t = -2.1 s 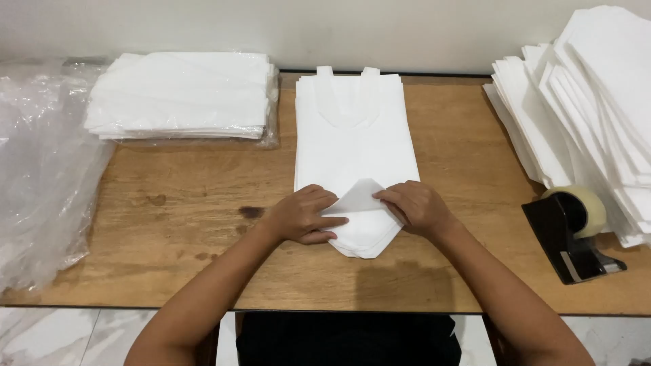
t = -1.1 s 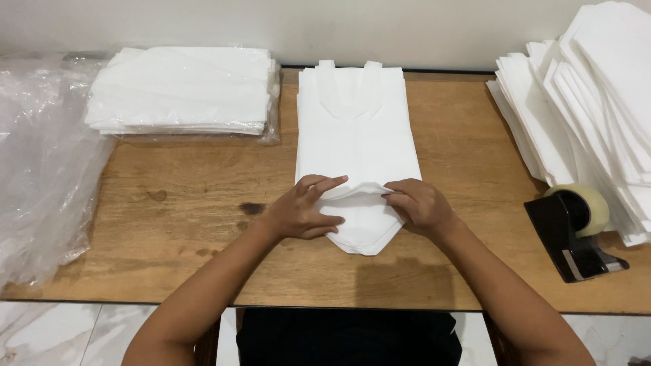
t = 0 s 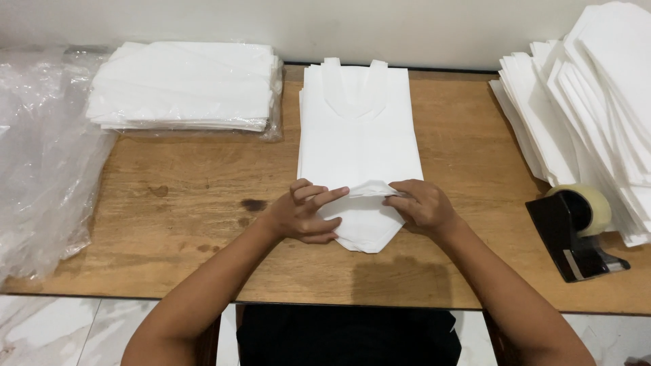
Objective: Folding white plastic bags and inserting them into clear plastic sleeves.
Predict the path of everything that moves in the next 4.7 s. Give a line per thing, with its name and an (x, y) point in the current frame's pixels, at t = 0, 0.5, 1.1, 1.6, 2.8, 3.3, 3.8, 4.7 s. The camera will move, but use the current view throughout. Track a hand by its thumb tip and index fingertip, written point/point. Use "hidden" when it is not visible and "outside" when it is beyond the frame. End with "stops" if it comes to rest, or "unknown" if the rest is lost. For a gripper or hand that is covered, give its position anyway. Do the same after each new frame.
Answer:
left hand: (339, 235)/(335, 221) (336, 209)/(340, 218) (338, 220)/(336, 217) (335, 207)/(337, 204) (339, 235)/(336, 219) (330, 208)/(324, 209) (339, 232)/(336, 214) (337, 239)/(338, 215)
right hand: (389, 202)/(388, 201) (383, 211)/(380, 202) (386, 209)/(390, 209) (385, 223)/(380, 207) (386, 213)/(395, 211) (383, 225)/(380, 210) (383, 206)/(390, 213) (377, 210)/(377, 205)

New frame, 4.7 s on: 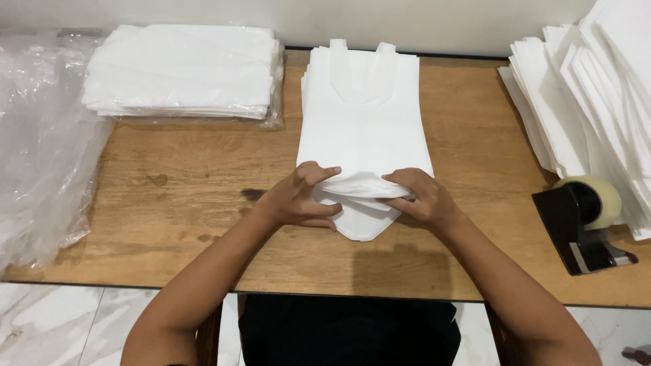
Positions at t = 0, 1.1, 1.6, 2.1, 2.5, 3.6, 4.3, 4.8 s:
left hand: (339, 231)/(341, 207) (339, 231)/(343, 210) (338, 204)/(337, 210) (347, 221)/(346, 213) (346, 231)/(347, 215) (344, 218)/(343, 210) (344, 208)/(338, 208) (347, 209)/(347, 209)

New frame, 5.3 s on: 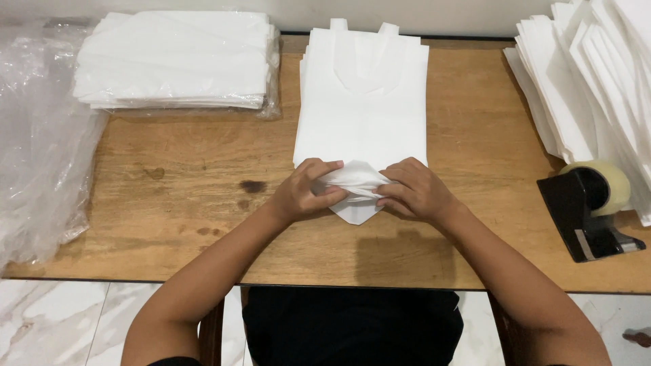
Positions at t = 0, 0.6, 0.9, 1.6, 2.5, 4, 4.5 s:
left hand: (343, 189)/(348, 193) (345, 192)/(346, 188) (346, 193)/(350, 190) (342, 206)/(347, 197) (343, 212)/(336, 198) (341, 186)/(342, 183) (334, 186)/(349, 192)
right hand: (374, 203)/(376, 190) (380, 200)/(377, 189) (380, 193)/(379, 185) (380, 187)/(380, 183) (382, 186)/(381, 182) (386, 184)/(382, 184) (381, 189)/(389, 190)

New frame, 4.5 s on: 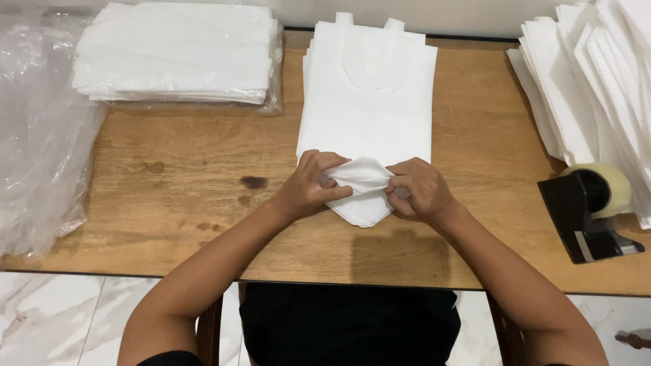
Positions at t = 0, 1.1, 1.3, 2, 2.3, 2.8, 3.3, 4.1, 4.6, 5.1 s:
left hand: (337, 184)/(351, 190) (339, 177)/(349, 174) (339, 176)/(348, 173) (341, 185)/(345, 179) (353, 210)/(344, 200) (340, 184)/(341, 180) (346, 188)/(348, 187) (346, 203)/(340, 185) (311, 75)/(287, 74) (314, 37)/(314, 33)
right hand: (384, 187)/(391, 188) (385, 192)/(387, 183) (392, 190)/(387, 181) (387, 183)/(384, 180) (386, 181)/(391, 183) (393, 180)/(389, 183) (385, 182)/(384, 180) (385, 211)/(376, 183) (429, 52)/(440, 54) (400, 50)/(408, 32)

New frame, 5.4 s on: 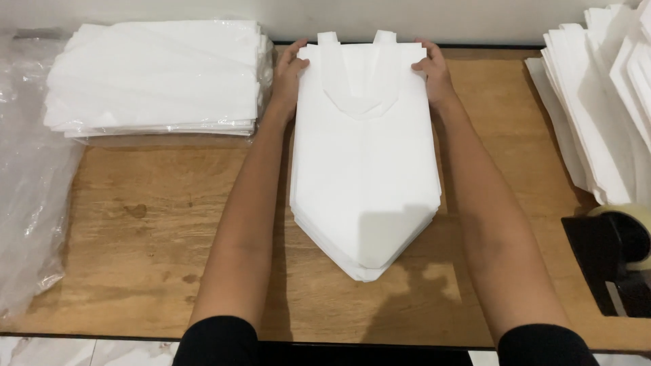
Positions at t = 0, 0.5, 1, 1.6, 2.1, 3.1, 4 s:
stack of white handled bags: (364, 150) (369, 157) (364, 162) (359, 177) (349, 205) stops
clear plastic sleeve: hidden hidden hidden hidden hidden outside (10, 124)
left hand: (304, 63)/(308, 41) (307, 66)/(318, 52) (295, 101)/(290, 87) (307, 157)/(289, 128) outside (53, 221)/(17, 206) outside
right hand: (416, 66)/(415, 42) (414, 68)/(409, 50) (442, 108)/(438, 86) (408, 163)/(425, 115) (129, 193)/(93, 133) outside outside

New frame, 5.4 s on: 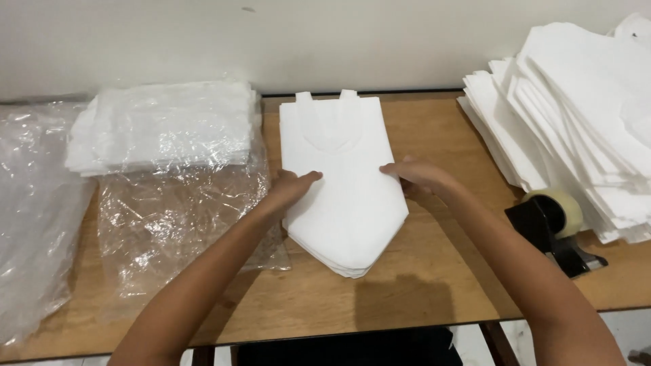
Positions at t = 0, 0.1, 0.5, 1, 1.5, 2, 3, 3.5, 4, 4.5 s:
stack of white handled bags: (341, 180) (340, 178) (348, 175) (418, 167) (426, 175) (433, 167) stops
clear plastic sleeve: (181, 198) (181, 198) (181, 198) (181, 198) (181, 198) (196, 200) (272, 179) stops
wrapped pack of folded white bags: (165, 129) (165, 129) (165, 129) (165, 129) (165, 129) (165, 129) (165, 129) (153, 126) (125, 133) (123, 129)
left hand: (319, 171)/(279, 171) (322, 163)/(292, 170) (329, 165)/(297, 168) (394, 149)/(371, 149) (362, 159)/(347, 151) (144, 202)/(102, 184) (112, 155)/(96, 198) (92, 133)/(82, 152) (48, 140)/(41, 157) (96, 141)/(54, 131)
right hand: (378, 170)/(392, 179) (379, 169)/(388, 176) (374, 155)/(388, 154) (458, 154)/(469, 154) (455, 162)/(498, 137) (244, 192)/(265, 170) (161, 135)/(172, 112) (209, 126)/(239, 117) (188, 120)/(214, 105) (188, 123)/(188, 112)

